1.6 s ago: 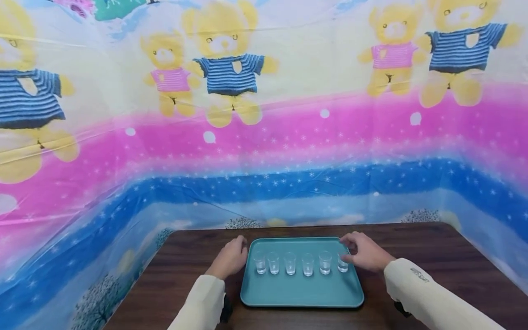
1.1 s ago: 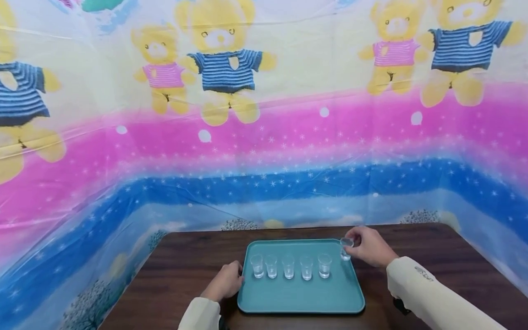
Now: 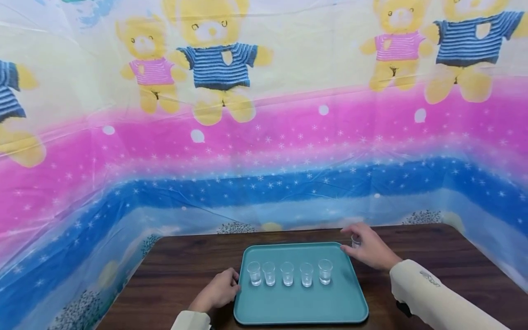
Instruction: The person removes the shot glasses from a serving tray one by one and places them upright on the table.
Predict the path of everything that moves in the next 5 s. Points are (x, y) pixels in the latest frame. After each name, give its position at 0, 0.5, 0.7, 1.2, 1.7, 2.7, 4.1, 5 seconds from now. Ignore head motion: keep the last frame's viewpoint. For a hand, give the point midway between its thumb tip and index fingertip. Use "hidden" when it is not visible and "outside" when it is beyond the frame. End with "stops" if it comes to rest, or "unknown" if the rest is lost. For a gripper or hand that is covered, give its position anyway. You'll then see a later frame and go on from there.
clear shot glass: (325, 271) (325, 271) (325, 272) (341, 260) (363, 257) hidden (362, 255) (362, 255)
clear shot glass: (306, 274) (306, 274) (306, 274) (306, 274) (306, 274) (306, 274) (319, 270) (370, 265)
right hand: (332, 237) (316, 260) (316, 261) (333, 250) (354, 246) (329, 246) (310, 259) (359, 256)

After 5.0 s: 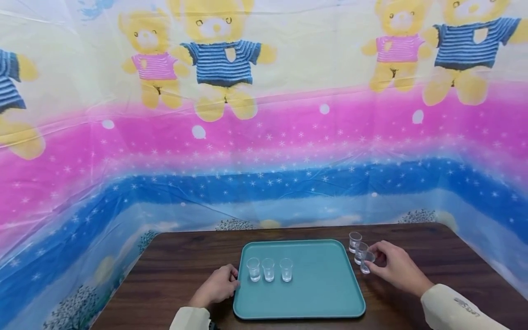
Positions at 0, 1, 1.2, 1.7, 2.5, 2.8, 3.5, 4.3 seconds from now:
clear shot glass: (286, 270) (286, 270) (286, 270) (286, 270) (286, 270) (287, 270) (293, 270) (347, 267)
right hand: (357, 253) (354, 251) (348, 248) (317, 250) (282, 260) (280, 260) (288, 260) (338, 258)

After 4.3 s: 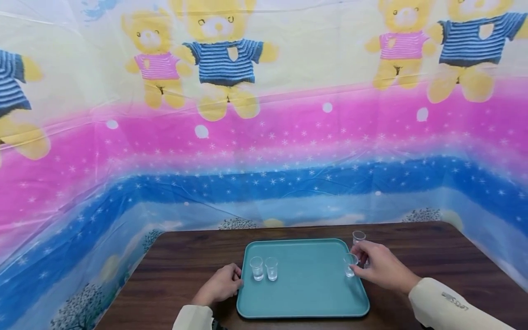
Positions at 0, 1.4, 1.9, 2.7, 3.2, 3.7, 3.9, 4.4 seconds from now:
clear shot glass: (351, 266) (377, 275) stops
clear shot glass: (271, 270) (271, 270) (271, 270) (271, 270) (271, 268) (276, 269) (286, 269) (315, 269)
right hand: (341, 257) (366, 260) (336, 253) (277, 255) (264, 259) (269, 259) (278, 258) (306, 257)

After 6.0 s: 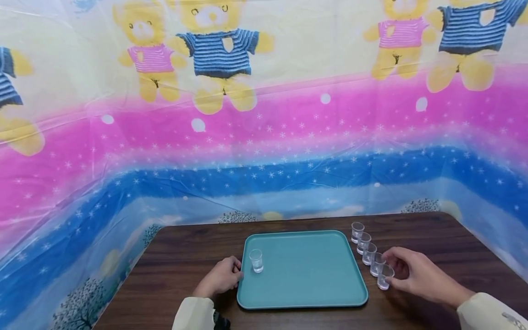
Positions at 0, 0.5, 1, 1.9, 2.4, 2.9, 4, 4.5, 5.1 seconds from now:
clear shot glass: (257, 260) (257, 260) (257, 260) (257, 260) (256, 261) (259, 264) (313, 277) (346, 284) (390, 295)
right hand: (372, 264) (346, 251) (309, 245) (256, 251) (249, 252) (250, 254) (304, 264) (336, 272) (379, 284)

